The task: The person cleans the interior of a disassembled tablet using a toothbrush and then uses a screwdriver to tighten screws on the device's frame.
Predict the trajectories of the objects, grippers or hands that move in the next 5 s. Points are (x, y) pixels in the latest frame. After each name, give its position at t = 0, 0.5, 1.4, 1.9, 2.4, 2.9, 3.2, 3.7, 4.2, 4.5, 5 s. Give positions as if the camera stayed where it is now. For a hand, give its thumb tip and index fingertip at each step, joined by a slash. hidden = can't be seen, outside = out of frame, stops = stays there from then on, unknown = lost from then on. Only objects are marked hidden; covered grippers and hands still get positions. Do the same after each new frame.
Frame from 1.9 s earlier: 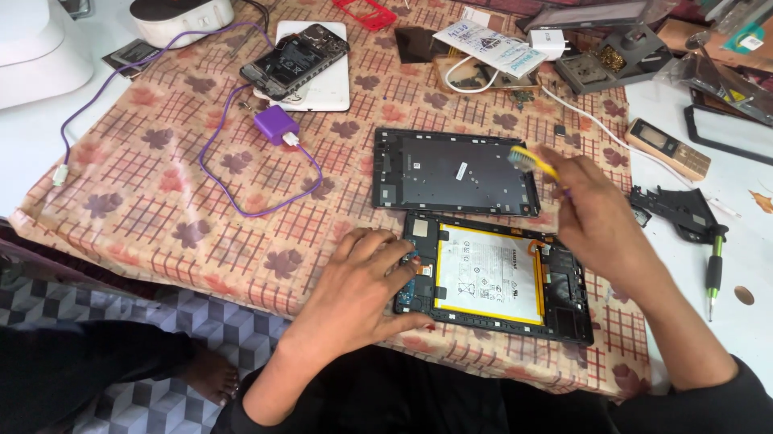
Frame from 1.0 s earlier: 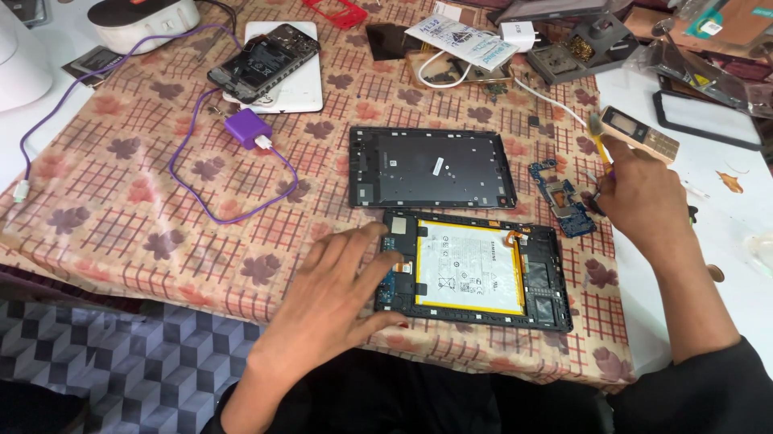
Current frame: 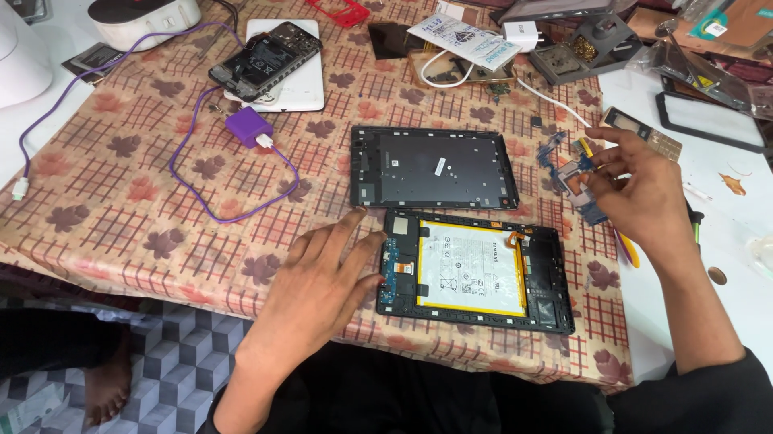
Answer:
blue circuit board: (571, 177) (573, 161) (555, 174) stops
black plastic speaker cover plate: hidden hidden (643, 191) (588, 171) (408, 278) (397, 258) stops
left hand: (372, 285)/(375, 236) (374, 287)/(371, 245) (369, 291)/(376, 266) (359, 277)/(365, 249) (384, 261)/(386, 218) (384, 282)/(393, 238) (391, 297)/(398, 248) (396, 287)/(395, 254) (394, 274)/(393, 243) (392, 271)/(395, 240) (385, 288)/(390, 246)
right hand: (589, 181)/(591, 135) (598, 177)/(598, 127) (641, 213)/(649, 179) (593, 170)/(601, 156) (431, 250)/(410, 232) (438, 227)/(411, 200) (430, 238)/(400, 210) (431, 246)/(398, 214) (409, 294)/(391, 214) (406, 298)/(392, 211) (407, 284)/(394, 206)

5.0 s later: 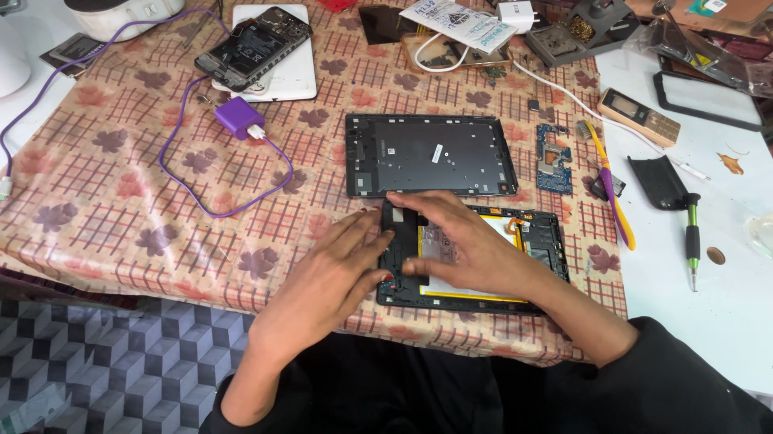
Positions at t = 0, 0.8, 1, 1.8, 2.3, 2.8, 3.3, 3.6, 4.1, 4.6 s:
green and black screwdriver: (692, 240) (692, 240) (692, 240) (692, 240) (692, 240) (692, 240) (692, 240) (692, 240) (738, 169) (534, 117)
left hand: (384, 278)/(388, 236) (389, 290)/(391, 239) (389, 291)/(392, 241) (407, 279)/(387, 243) (409, 277)/(387, 239) (401, 275)/(385, 235) (349, 234)/(336, 196) (357, 244)/(345, 207) (380, 260)/(370, 224) (372, 256)/(382, 225)
right hand: (406, 273)/(391, 196) (400, 297)/(386, 204) (401, 297)/(394, 191) (424, 269)/(418, 178) (614, 175)/(628, 145) (635, 185)/(622, 165) (705, 180)/(688, 164) (687, 212)/(706, 199) (712, 207)/(743, 138) (509, 143)/(567, 72)

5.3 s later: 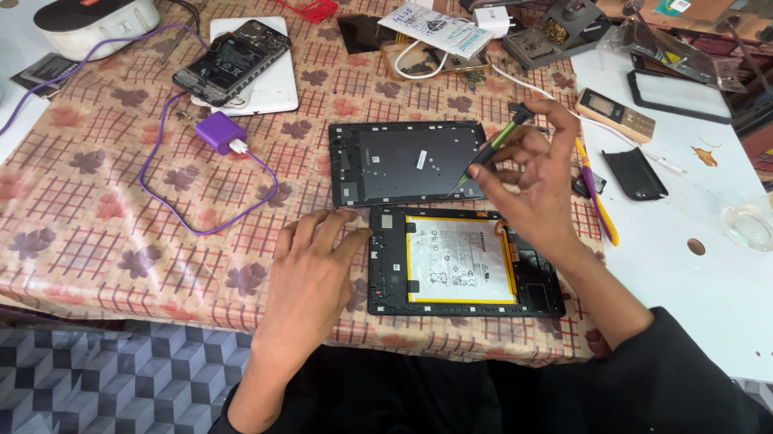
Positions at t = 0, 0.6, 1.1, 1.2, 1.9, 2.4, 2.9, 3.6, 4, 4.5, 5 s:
green and black screwdriver: (488, 149) (429, 146) (423, 150) (422, 151) (413, 163) (412, 163) (406, 166) (395, 163) (400, 157) (404, 162) (396, 162)
left hand: (337, 273)/(366, 232) (355, 294)/(378, 256) (354, 280)/(380, 251) (353, 281)/(380, 250) (354, 278)/(378, 248) (357, 278)/(379, 248) (356, 276)/(378, 249) (357, 275)/(379, 249) (357, 272)/(378, 249) (348, 278)/(374, 251) (350, 278)/(374, 250)
right hand: (476, 171)/(530, 105) (431, 162)/(467, 106) (430, 165)/(468, 110) (429, 168)/(468, 111) (418, 179)/(459, 119) (418, 179)/(457, 119) (413, 184)/(443, 123) (399, 163)/(418, 120) (404, 159)/(424, 109) (400, 161)/(429, 114) (394, 169)/(416, 119)

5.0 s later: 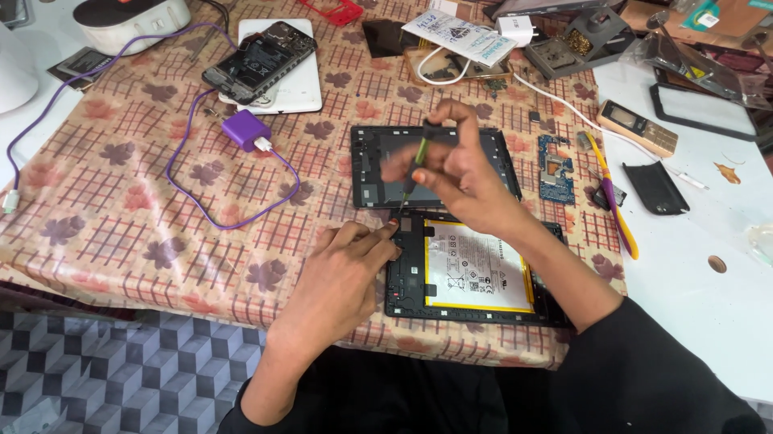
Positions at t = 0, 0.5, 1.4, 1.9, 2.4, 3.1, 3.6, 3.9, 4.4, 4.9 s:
green and black screwdriver: (417, 165) (439, 146) (474, 208) (447, 246) (442, 249) (443, 251) (444, 254) (442, 255) (448, 264) (449, 288)
left hand: (362, 279)/(388, 252) (376, 279)/(393, 252) (385, 300)/(393, 285) (387, 330)/(393, 318) (386, 329)/(394, 316) (386, 330)/(395, 315) (404, 341)/(406, 330) (400, 341)/(397, 333) stops
right hand: (411, 173)/(436, 124) (430, 161)/(471, 107) (464, 222)/(499, 157) (444, 261)/(466, 190) (439, 266)/(459, 196) (440, 271)/(462, 199) (443, 276)/(467, 203) (443, 274)/(467, 203) (440, 292)/(477, 234) (430, 317)/(468, 265)

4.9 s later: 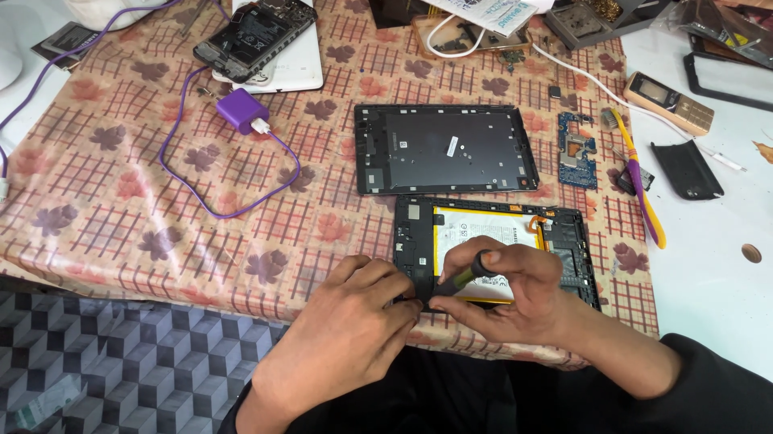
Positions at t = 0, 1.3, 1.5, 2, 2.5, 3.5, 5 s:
green and black screwdriver: (459, 277) (450, 287) (438, 289) (450, 270) (464, 251) (478, 109) (457, 189)
left hand: (406, 335)/(409, 321) (381, 300)/(392, 285) (381, 311)/(383, 301) (390, 309)/(387, 309) (391, 305)/(399, 299) (395, 316)/(399, 307) (408, 283)/(401, 221)
right hand: (438, 307)/(479, 255) (425, 315)/(456, 269) (453, 309)/(458, 279) (454, 295)/(474, 250) (462, 267)/(502, 209) (482, 117)/(526, 72) (467, 191)/(502, 140)

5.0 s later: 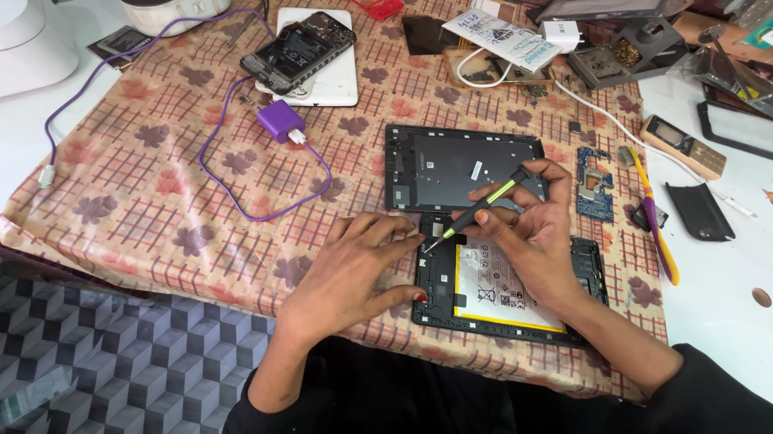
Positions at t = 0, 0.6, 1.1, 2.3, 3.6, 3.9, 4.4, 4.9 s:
green and black screwdriver: (473, 211) (469, 211) (470, 212) (471, 203) (470, 205) (467, 207) (452, 213) (440, 220)
left hand: (420, 300)/(416, 238) (418, 301)/(415, 238) (417, 286)/(414, 245) (418, 257)/(407, 245) (414, 255)/(412, 243) (393, 237)/(419, 226) (401, 241)/(414, 232) (401, 255)/(413, 239)
right hand: (484, 214)/(521, 168) (477, 217)/(514, 170) (478, 217)/(517, 171) (477, 208)/(518, 165) (476, 214)/(521, 171) (474, 215)/(516, 169) (460, 226)/(491, 177) (444, 235)/(465, 185)

